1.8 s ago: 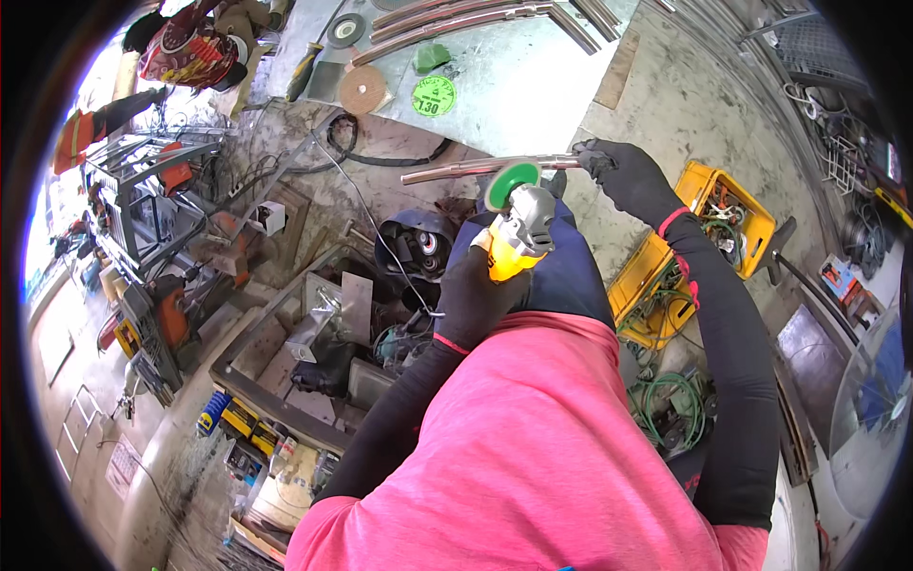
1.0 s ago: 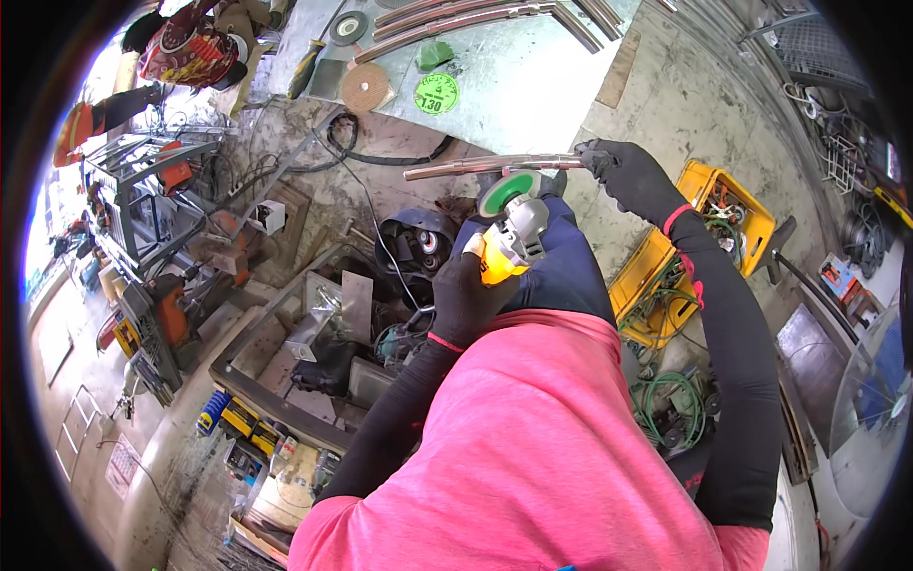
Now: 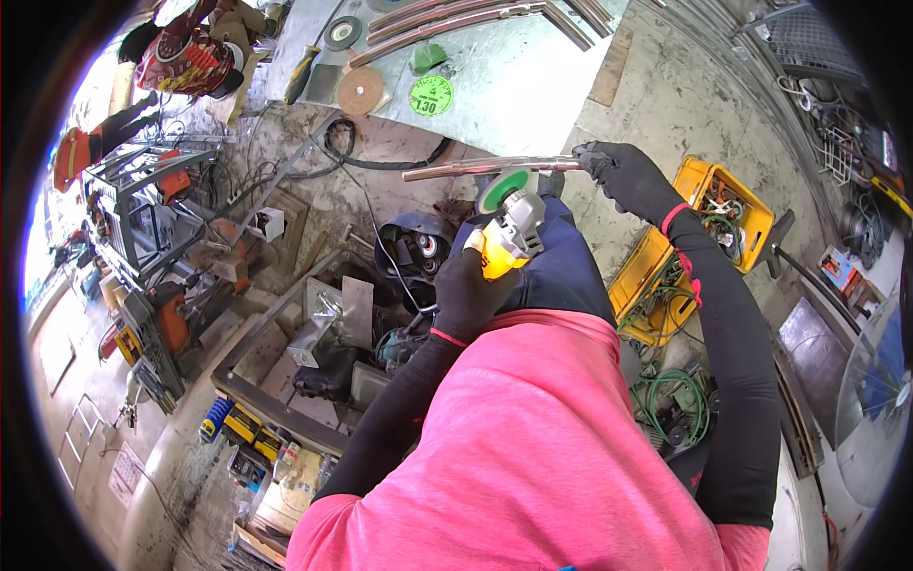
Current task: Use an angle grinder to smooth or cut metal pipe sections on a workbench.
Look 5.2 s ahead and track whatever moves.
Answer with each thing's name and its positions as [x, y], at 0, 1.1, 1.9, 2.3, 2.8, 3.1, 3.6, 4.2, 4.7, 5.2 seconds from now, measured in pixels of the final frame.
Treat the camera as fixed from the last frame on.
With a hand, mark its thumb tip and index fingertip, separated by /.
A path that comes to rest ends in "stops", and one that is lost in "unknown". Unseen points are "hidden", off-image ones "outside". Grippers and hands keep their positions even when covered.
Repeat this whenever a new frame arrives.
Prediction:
yellow angle grinder: [505, 247] [505, 245] [512, 242] [419, 245] [356, 237] [354, 233] [394, 153] [408, 190] [387, 246] [270, 145]
bent steel pipe: [504, 164] [505, 163] [505, 162] [502, 152] [499, 94] [510, 92] [505, 107] stops
left hand: [516, 270]/[486, 232] [512, 271]/[485, 233] [518, 269]/[494, 232] [443, 260]/[424, 237] [392, 234]/[372, 222] [386, 228]/[366, 218] [409, 201]/[390, 166] [431, 267]/[431, 257] [428, 279]/[431, 261] [298, 180]/[285, 179]
right hand: [585, 157]/[578, 158] [585, 159]/[576, 160] [588, 160]/[578, 162] [590, 149]/[579, 149] [577, 89]/[594, 60] [599, 107]/[617, 83] [366, 186]/[364, 174] [391, 231]/[391, 198] [390, 283]/[376, 253] [601, 143]/[587, 123]

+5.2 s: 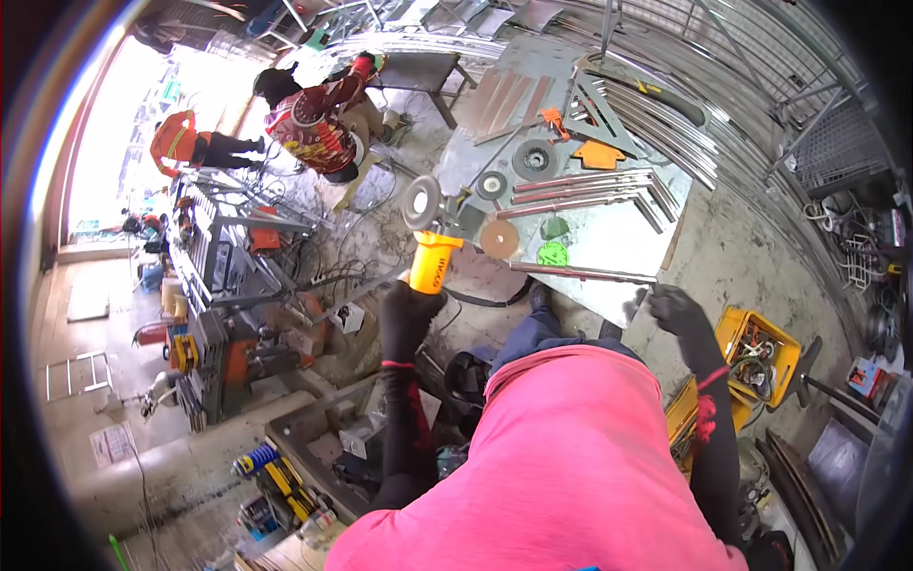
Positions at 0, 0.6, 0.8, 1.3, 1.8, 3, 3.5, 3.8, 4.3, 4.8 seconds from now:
yellow angle grinder: [431, 261] [507, 102] [498, 105] [496, 113] stops
bent steel pipe: [595, 274] [595, 274] [595, 274] [595, 274] [595, 274] [610, 279] [611, 277] [639, 272] [730, 255] [751, 283]
left hand: [440, 296]/[426, 290] [503, 131]/[486, 121] [495, 133]/[478, 125] [490, 138]/[473, 126] [480, 141]/[466, 123] [559, 284]/[563, 250] [565, 277]/[567, 257] [580, 281]/[579, 264] [664, 305]/[644, 303] [687, 324]/[669, 313]
right hand: [664, 306]/[654, 290] [630, 435]/[628, 438] [612, 441]/[609, 444] [637, 417]/[640, 416] [669, 304]/[694, 289] [660, 298]/[662, 289] [685, 286]/[674, 285] [693, 300]/[672, 286] [765, 248]/[748, 226] [791, 272]/[780, 247]

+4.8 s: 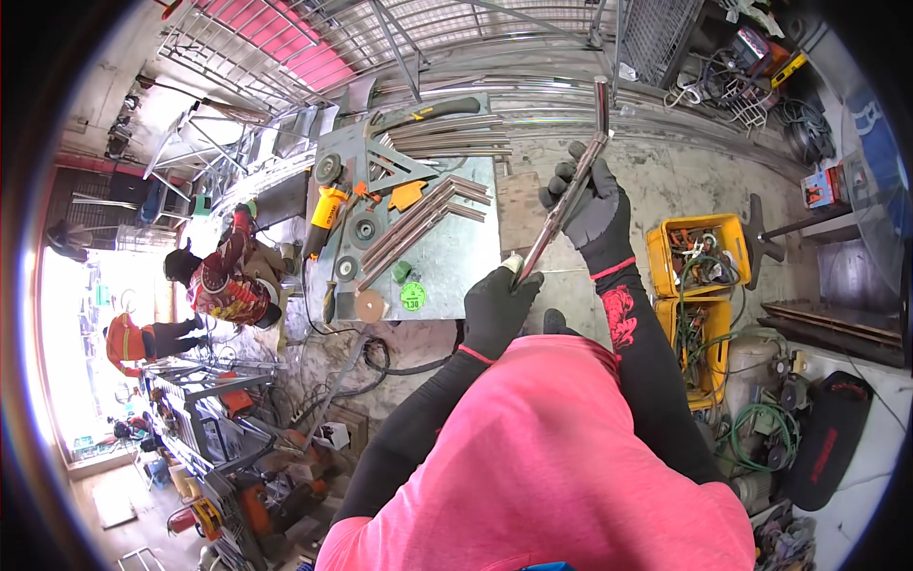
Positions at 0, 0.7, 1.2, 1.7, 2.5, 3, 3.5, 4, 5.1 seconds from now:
bent steel pipe: [566, 200] [583, 206] [587, 203] [579, 168] [564, 160] [511, 261] [507, 266] [531, 267] [523, 251]
left hand: [537, 276]/[519, 278] [528, 277]/[556, 278] [559, 307]/[567, 302] [565, 286]/[557, 285] [564, 284]/[548, 261] [453, 212]/[455, 202] [467, 222]/[464, 235] [477, 223]/[480, 206] [441, 216]/[448, 195]
right hand: [601, 160]/[574, 149] [617, 151]/[582, 144] [614, 167]/[577, 160] [595, 193]/[560, 188] [572, 216]/[550, 219] [564, 294]/[547, 298] [555, 319]/[548, 301] [566, 241]/[539, 300] [606, 248]/[575, 310]

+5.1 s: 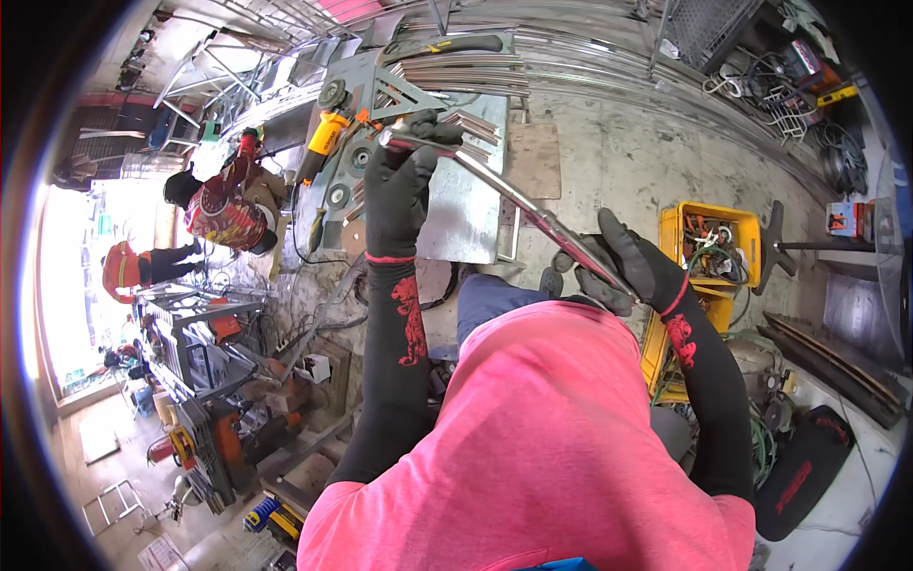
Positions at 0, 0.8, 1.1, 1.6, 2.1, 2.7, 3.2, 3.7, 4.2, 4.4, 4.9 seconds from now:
bent steel pipe: [516, 197] [502, 190] [506, 187] [461, 217] [476, 221] [453, 217] [452, 212] [450, 209] [449, 214] [450, 213] [464, 211]
green polishing compound block: [388, 205] [388, 205] [388, 205] [388, 205] [388, 205] [383, 149] stops
left hand: [428, 146]/[439, 126] [456, 173]/[460, 180] [469, 253]/[458, 258] [419, 250]/[407, 242] [396, 222]/[376, 222] [396, 158]/[378, 151] [409, 240]/[388, 219] [397, 239]/[391, 224] [402, 235]/[386, 214] [394, 237]/[375, 213] [358, 243]/[340, 221]
right hand: [610, 207]/[566, 270] [540, 239]/[537, 247] [482, 207]/[469, 215] [518, 175]/[527, 161] [529, 202]/[527, 190] [497, 198]/[515, 209] [510, 198]/[516, 203] [511, 191]/[517, 205] [511, 211]/[514, 220] [519, 210]/[520, 213] [521, 199]/[521, 197]

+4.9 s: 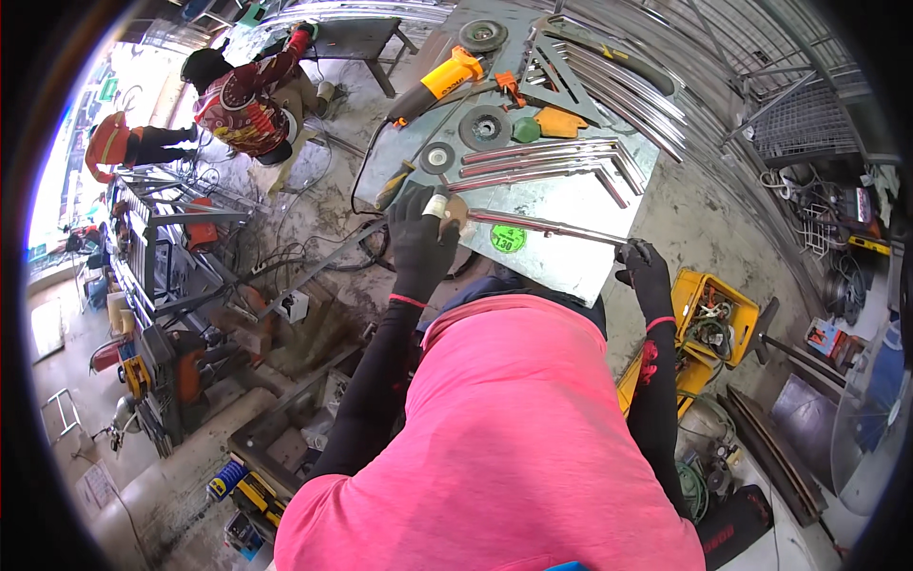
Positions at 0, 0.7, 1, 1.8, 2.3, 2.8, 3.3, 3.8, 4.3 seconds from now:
bent steel pipe: [562, 228] [593, 234] [592, 232] [592, 232] [564, 225] [546, 221] [556, 224] [569, 224] [564, 228]
left hand: [452, 223]/[442, 190] [491, 240]/[484, 201] [516, 241]/[511, 206] [527, 234]/[525, 213] [433, 148]/[416, 113] [484, 156]/[474, 134] [535, 235]/[528, 208] [516, 209]/[505, 197] [399, 204]/[421, 162]
right hand: [627, 248]/[622, 242] [662, 257]/[658, 245] [662, 255]/[661, 242] [669, 229]/[653, 237] [631, 244]/[630, 216] [632, 224]/[620, 209] [620, 241]/[607, 229] [626, 242]/[613, 237] [635, 251]/[622, 245]

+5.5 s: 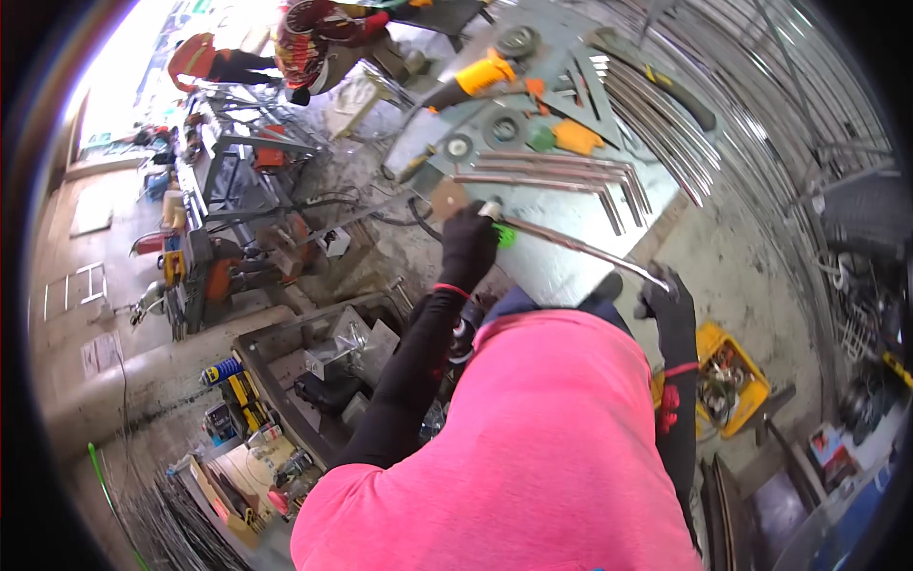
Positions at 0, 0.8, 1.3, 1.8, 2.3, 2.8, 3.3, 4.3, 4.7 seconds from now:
bent steel pipe: [578, 246] [577, 245] [572, 245] [576, 244] [579, 263] [572, 260] [570, 259] [563, 257] [552, 253]
left hand: [495, 230]/[496, 215] [502, 226]/[502, 211] [504, 221]/[500, 206] [501, 216]/[506, 196] [505, 239]/[508, 219] [504, 240]/[508, 222] [496, 238]/[503, 217] [483, 229]/[484, 217] [473, 225]/[474, 211]
right hand: [652, 287]/[653, 268] [631, 274]/[629, 256] [625, 269]/[622, 257] [631, 268]/[632, 263] [639, 287]/[645, 278] [627, 279]/[632, 271] [627, 278]/[626, 268] [633, 287]/[640, 273] [619, 283]/[626, 270]

